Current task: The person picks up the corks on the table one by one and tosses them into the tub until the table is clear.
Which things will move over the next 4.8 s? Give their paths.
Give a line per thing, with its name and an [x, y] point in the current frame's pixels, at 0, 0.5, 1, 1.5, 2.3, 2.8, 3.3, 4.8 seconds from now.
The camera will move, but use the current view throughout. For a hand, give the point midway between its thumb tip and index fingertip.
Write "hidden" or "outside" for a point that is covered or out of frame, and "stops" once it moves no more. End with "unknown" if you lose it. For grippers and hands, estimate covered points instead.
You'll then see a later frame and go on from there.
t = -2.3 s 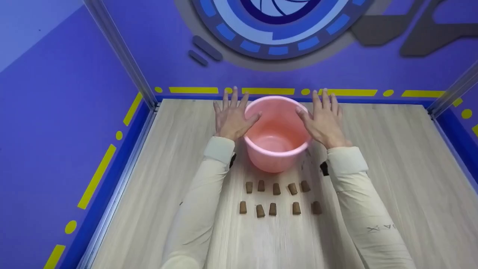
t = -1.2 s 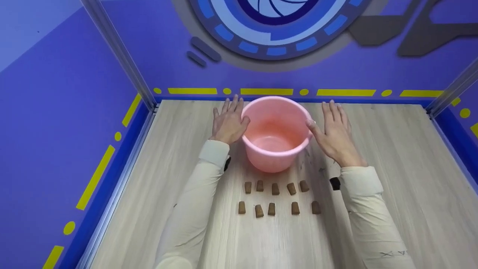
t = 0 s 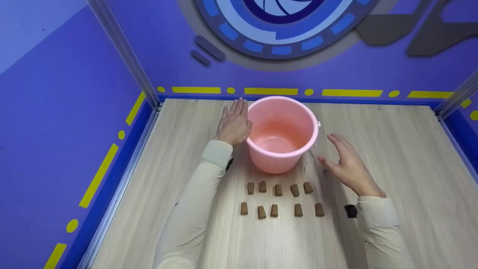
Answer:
right hand: [326, 149] [319, 163] [314, 175] [309, 180] [307, 186] [307, 191] [302, 191] [305, 184]

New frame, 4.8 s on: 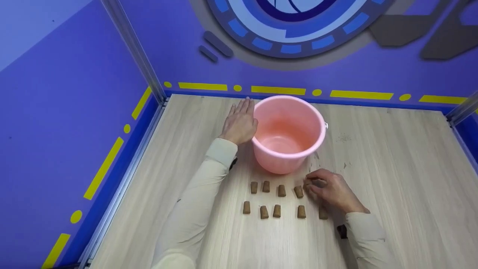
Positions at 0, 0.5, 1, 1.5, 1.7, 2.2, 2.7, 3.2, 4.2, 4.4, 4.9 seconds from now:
small brown cork: [308, 184] [309, 181] [315, 175] [324, 163] [326, 159] [329, 151] [329, 142] [324, 136] [307, 135] stops
right hand: [310, 186] [310, 183] [317, 177] [325, 167] [327, 163] [331, 155] [330, 147] [324, 139] [309, 138] stops

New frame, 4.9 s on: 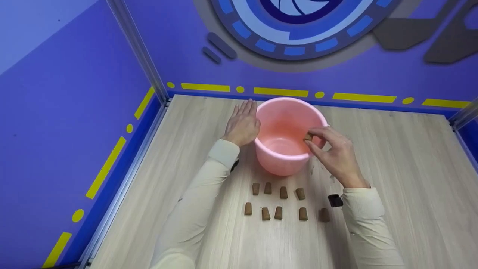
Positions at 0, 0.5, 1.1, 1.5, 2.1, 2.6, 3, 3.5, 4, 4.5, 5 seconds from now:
right hand: [310, 140] [310, 140] [312, 142] [316, 144] [319, 150] [319, 156] [318, 160] [319, 167] [314, 176] [309, 181] [307, 185]

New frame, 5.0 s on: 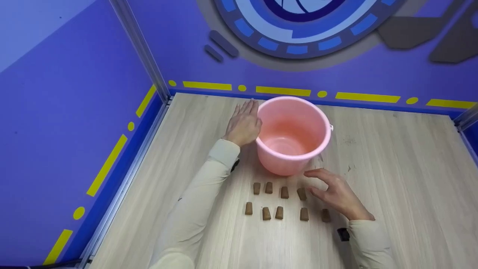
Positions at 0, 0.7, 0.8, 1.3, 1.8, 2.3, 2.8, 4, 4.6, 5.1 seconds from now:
small brown cork: [302, 194] [302, 194] [302, 194] [302, 194] [302, 194] [301, 195] [300, 195] [304, 190] [313, 181] [318, 177]
right hand: [308, 185] [305, 190] [304, 191] [302, 192] [301, 194] [301, 197] [300, 197] [306, 193] [314, 186] [319, 181]

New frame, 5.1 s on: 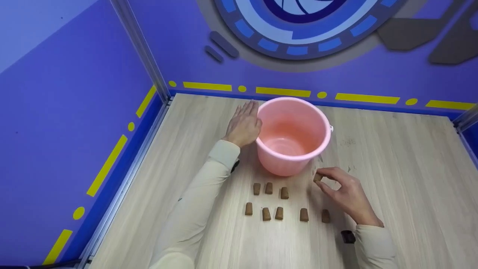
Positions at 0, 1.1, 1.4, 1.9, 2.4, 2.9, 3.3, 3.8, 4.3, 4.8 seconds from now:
small brown cork: [318, 177] [330, 158] [330, 154] [327, 147] [319, 145] [313, 142] [311, 141] [311, 141] [293, 154] hidden
right hand: [319, 182] [332, 163] [333, 159] [328, 152] [320, 148] [315, 147] stops

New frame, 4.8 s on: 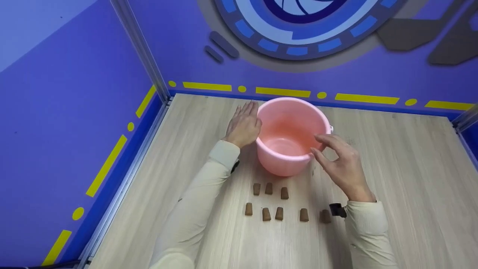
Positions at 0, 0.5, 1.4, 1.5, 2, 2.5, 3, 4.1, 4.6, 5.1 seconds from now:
right hand: [316, 147] [319, 151] [329, 169] [329, 171] [329, 182] [329, 190] [325, 198] [320, 212] [318, 216] [319, 217]

